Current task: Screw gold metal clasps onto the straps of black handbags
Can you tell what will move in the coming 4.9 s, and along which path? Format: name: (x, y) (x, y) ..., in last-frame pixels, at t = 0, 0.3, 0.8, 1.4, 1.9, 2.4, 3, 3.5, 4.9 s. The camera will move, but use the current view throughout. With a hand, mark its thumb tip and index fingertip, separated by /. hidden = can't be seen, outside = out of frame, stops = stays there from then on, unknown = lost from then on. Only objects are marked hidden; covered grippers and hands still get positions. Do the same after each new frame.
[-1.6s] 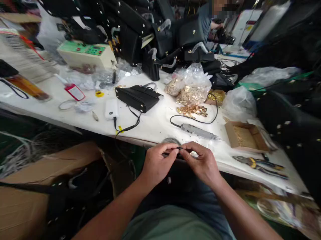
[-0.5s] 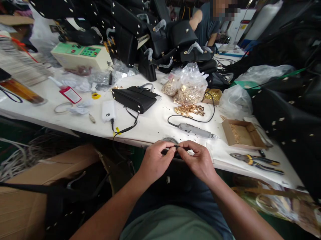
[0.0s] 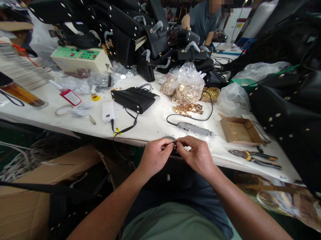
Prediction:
left hand: (173, 145)/(177, 145) (172, 141)/(174, 142) (173, 139)/(175, 141) (173, 138)/(175, 141) (171, 145)/(177, 140) (170, 145)/(177, 140) (171, 145)/(177, 139) (170, 145)/(176, 140) (174, 151)/(177, 149)
right hand: (179, 144)/(174, 145) (192, 145)/(192, 148) (175, 145)/(172, 139) (177, 145)/(175, 144) (177, 146)/(174, 143) (177, 145)/(173, 141) (176, 144)/(173, 144) (176, 145)/(172, 143) (178, 147)/(174, 147)

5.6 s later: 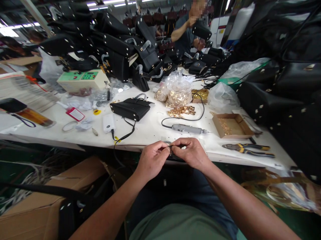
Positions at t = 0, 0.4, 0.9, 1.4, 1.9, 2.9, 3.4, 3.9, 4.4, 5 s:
black handbag with strap tab: (169, 176) (168, 182) (172, 189) (173, 180) (174, 178) (176, 175) (176, 168) (175, 171) (178, 164) (178, 164)
small metal clasp base: (170, 146) (171, 154) (173, 161) (172, 158) (173, 156) (176, 154) (174, 148) (177, 168) (176, 143) (176, 141)
left hand: (169, 150)/(169, 155) (170, 154)/(172, 160) (173, 169)/(178, 164) (172, 165)/(175, 161) (172, 163)/(176, 158) (174, 161)/(176, 154) (174, 153)/(171, 150) (175, 178)/(180, 160) (176, 155)/(170, 158) (173, 153)/(177, 147)
right hand: (173, 149)/(170, 151) (174, 154)/(171, 156) (175, 158)/(174, 161) (173, 155)/(172, 158) (179, 163)/(173, 157) (179, 160)/(177, 154) (174, 145)/(175, 148) (179, 164)/(179, 171) (174, 140)/(177, 143) (176, 139)/(176, 142)

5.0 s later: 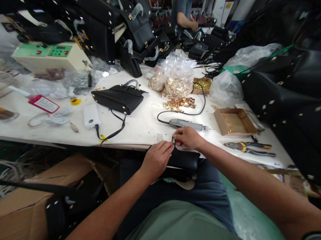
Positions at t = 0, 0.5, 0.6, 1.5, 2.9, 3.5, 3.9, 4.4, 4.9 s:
black handbag with strap tab: (176, 166) (176, 165) (176, 165) (176, 161) (176, 163) (177, 161) (177, 160) (179, 156) (179, 159)
left hand: (170, 154)/(175, 147) (171, 154)/(175, 147) (171, 154)/(175, 146) (170, 152)/(176, 147) (170, 152)/(175, 147) (171, 150)/(176, 146) (168, 150)/(175, 146) stops
right hand: (174, 137)/(173, 140) (175, 137)/(174, 140) (175, 137)/(175, 137) (177, 143)/(176, 138) (177, 136)/(176, 133) (193, 126)/(193, 122) (198, 120)/(199, 117) (210, 104)/(213, 104) (209, 99)/(212, 100)

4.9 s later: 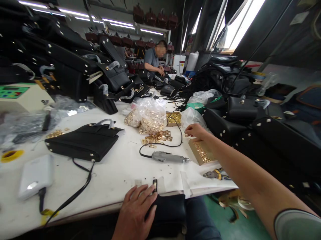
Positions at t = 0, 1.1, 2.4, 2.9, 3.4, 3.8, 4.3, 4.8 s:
black handbag with strap tab: (165, 216) (162, 224) (162, 222) (162, 221) stops
left hand: (151, 203)/(159, 196) (156, 208)/(160, 198) stops
right hand: (183, 133)/(186, 134) (155, 184)/(157, 185) (156, 182)/(158, 184) (158, 180)/(159, 181) (157, 183)/(157, 184) (157, 183)/(157, 185) (157, 183)/(157, 185) (159, 184)/(157, 183)

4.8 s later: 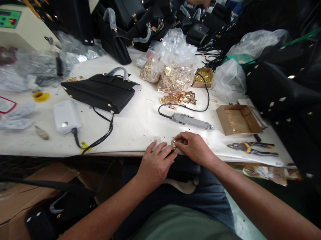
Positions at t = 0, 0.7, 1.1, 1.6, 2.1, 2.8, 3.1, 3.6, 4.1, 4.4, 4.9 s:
right hand: (177, 143)/(175, 142) (176, 143)/(174, 141) (176, 143)/(174, 141) (177, 141)/(174, 141) (178, 147)/(174, 141) (179, 147)/(175, 142) (179, 148)/(175, 142) (179, 148)/(174, 141) (180, 148)/(175, 142) (179, 148)/(174, 142) (186, 130)/(184, 123)

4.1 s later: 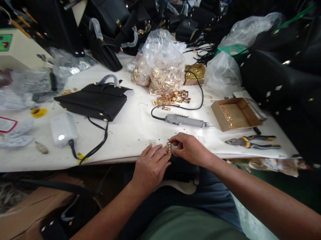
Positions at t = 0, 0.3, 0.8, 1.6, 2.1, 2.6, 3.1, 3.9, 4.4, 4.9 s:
gray corded electric screwdriver: (186, 121) (186, 121) (186, 121) (233, 83) (225, 86) (220, 97) (198, 114) (202, 113) (195, 121) (187, 127)
right hand: (175, 150)/(170, 144) (175, 150)/(169, 144) (179, 131)/(177, 124) (221, 77)/(222, 83) (214, 80)/(216, 86) (212, 91)/(207, 100) (189, 107)/(190, 115) (188, 111)/(189, 123) (185, 114)/(185, 123) (177, 121)/(178, 129)

